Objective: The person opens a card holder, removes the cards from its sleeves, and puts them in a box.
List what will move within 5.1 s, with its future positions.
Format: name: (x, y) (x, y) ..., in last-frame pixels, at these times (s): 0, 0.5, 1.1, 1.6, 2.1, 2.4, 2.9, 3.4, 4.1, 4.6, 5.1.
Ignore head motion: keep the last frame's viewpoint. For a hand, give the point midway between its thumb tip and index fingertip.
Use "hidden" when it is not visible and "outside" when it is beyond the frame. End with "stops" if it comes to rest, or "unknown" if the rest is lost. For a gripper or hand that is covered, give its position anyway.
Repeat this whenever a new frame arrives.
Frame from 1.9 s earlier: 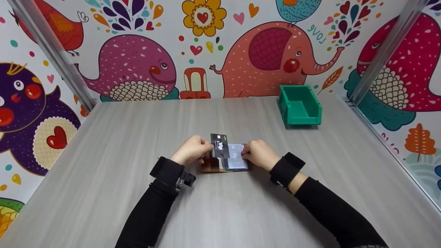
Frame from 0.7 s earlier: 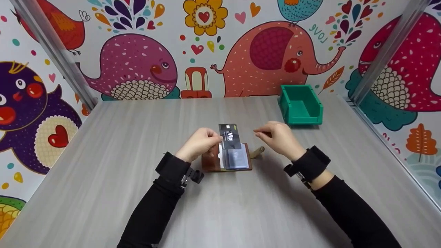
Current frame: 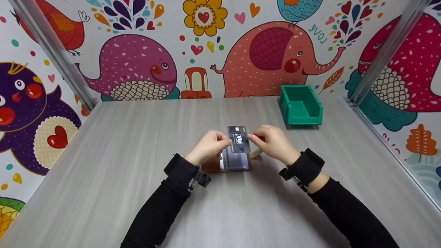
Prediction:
black VIP card: (238, 139) (239, 141) (240, 141) (240, 140) (241, 140) (240, 137) (245, 133) (267, 120) (291, 109) (303, 107) (310, 106)
left hand: (230, 148) (231, 149) (231, 151) (231, 150) (232, 147) (231, 145) (228, 143) (208, 145) (201, 156) (201, 160) (202, 161)
right hand: (248, 142) (247, 144) (247, 146) (248, 146) (249, 145) (248, 147) (254, 144) (275, 131) (298, 119) (309, 118) (316, 117)

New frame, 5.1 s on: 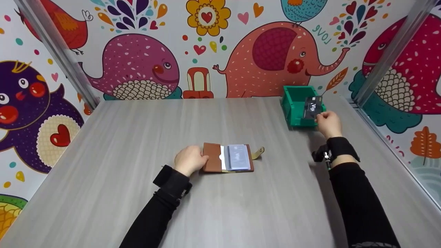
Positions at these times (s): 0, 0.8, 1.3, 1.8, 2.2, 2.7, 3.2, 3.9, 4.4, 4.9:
black VIP card: (313, 107) (313, 105) (300, 111) stops
right hand: (319, 118) (319, 116) (320, 114) (314, 114) (303, 113) (280, 116) (258, 131) (245, 147) stops

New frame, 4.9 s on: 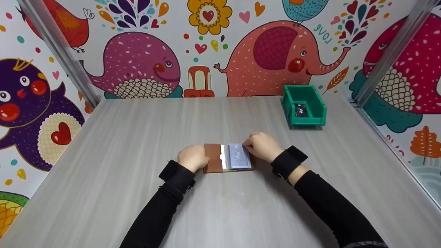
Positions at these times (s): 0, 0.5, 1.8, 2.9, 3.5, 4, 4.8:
left hand: (205, 160) (206, 160) (206, 160) (211, 154) (228, 159) (227, 159) (216, 155)
right hand: (244, 149) (243, 150) (237, 154) (235, 156) stops

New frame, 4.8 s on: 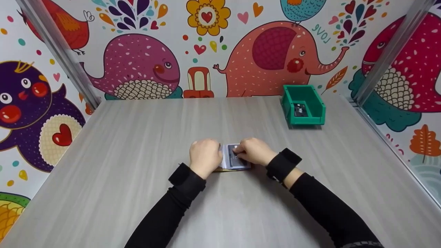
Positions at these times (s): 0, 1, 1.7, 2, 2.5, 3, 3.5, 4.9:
left hand: (216, 155) (206, 161) stops
right hand: (236, 157) (236, 157) (235, 157) (235, 157) (235, 158) (235, 157) (239, 152) (244, 155)

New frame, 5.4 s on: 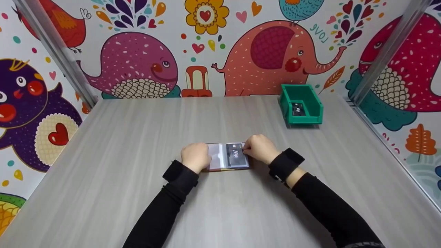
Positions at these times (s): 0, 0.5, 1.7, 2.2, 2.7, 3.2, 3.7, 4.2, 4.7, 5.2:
black VIP card: (236, 155) (236, 155) (236, 155) (236, 155) (236, 155) (236, 154) (236, 154) (235, 154) (231, 154) (225, 154)
left hand: (206, 159) (211, 154) (223, 160) (223, 160) (227, 160) (226, 159) (226, 161) (226, 161) (221, 161) (216, 161)

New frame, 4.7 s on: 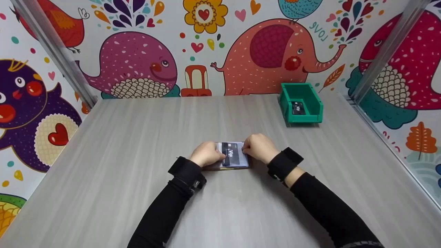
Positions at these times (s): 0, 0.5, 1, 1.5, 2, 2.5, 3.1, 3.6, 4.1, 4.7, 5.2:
black VIP card: (231, 154) (225, 154) (221, 153) (219, 152) (217, 146) (218, 140) (224, 137) (232, 138) (236, 141) stops
left hand: (221, 160) (215, 160) (212, 160) (210, 160) (206, 154) (208, 151) (213, 148) (221, 149) (226, 152) stops
right hand: (243, 154) (243, 153) (243, 154) (243, 154) (243, 154) (244, 152) (250, 142) (246, 144) (243, 147) (245, 148) (248, 145)

